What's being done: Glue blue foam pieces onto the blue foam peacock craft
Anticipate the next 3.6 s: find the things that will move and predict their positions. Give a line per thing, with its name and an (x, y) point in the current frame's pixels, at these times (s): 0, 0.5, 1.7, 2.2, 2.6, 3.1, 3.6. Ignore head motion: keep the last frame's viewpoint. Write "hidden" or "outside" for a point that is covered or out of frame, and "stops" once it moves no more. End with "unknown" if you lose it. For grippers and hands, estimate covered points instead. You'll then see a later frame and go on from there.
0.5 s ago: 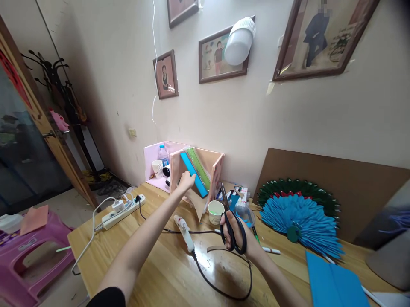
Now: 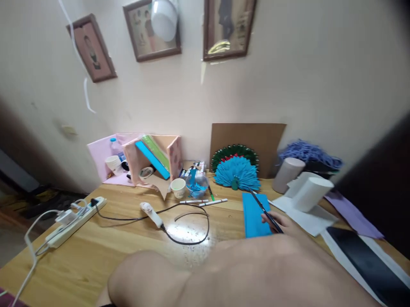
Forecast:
blue crepe paper sheet: (256, 215) (256, 215) (261, 246) (267, 263) (263, 250) stops
black scissors: (246, 213) (310, 237) (316, 252) stops
white marker pen: (214, 202) (214, 202) (214, 202) (214, 202) (221, 204) (309, 262) (361, 267)

